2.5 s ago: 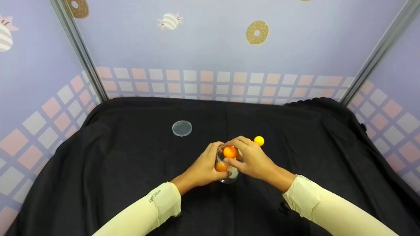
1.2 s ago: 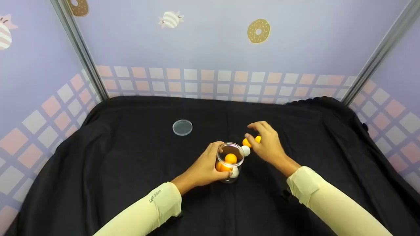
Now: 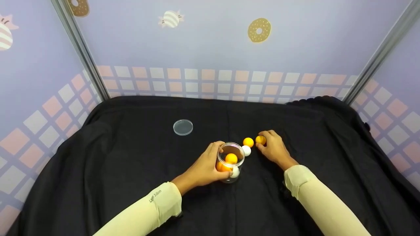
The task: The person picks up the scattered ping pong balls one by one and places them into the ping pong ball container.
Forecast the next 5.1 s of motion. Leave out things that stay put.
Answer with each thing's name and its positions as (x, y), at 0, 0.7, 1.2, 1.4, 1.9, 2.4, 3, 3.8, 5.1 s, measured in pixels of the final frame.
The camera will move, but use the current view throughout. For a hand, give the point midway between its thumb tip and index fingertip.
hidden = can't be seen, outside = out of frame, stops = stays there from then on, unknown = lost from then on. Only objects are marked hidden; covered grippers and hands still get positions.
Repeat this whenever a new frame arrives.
yellow-orange ping pong ball: (261, 140) (262, 139) (260, 135) (257, 134) (246, 137) (235, 145) (231, 149) (225, 155) (225, 155)
right hand: (255, 137) (257, 137) (255, 132) (253, 132) (241, 135) (230, 144) (227, 148) (227, 148) (249, 131)

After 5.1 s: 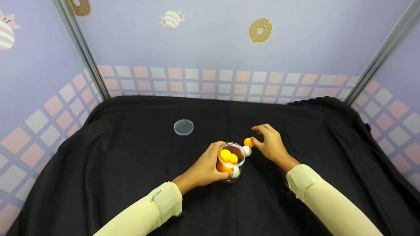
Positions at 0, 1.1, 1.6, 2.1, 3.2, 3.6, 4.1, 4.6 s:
orange ping pong ball: (249, 142) (251, 142) (254, 141) (254, 135) (238, 150) (238, 151) (235, 154) (237, 159)
right hand: (249, 131) (246, 141) (251, 139) (249, 133) (232, 148) stops

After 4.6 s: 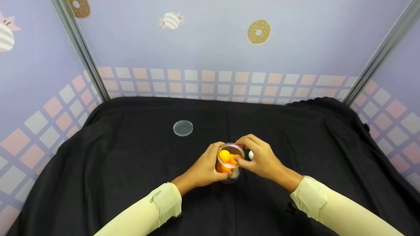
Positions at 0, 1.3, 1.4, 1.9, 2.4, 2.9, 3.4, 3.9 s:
white ping pong ball: (252, 155) (254, 155) (255, 154) (256, 155) (254, 150) (251, 142) (241, 150) (234, 151)
right hand: (233, 149) (248, 151) (248, 152) (248, 153) (246, 148) (243, 140) (231, 147) (225, 149)

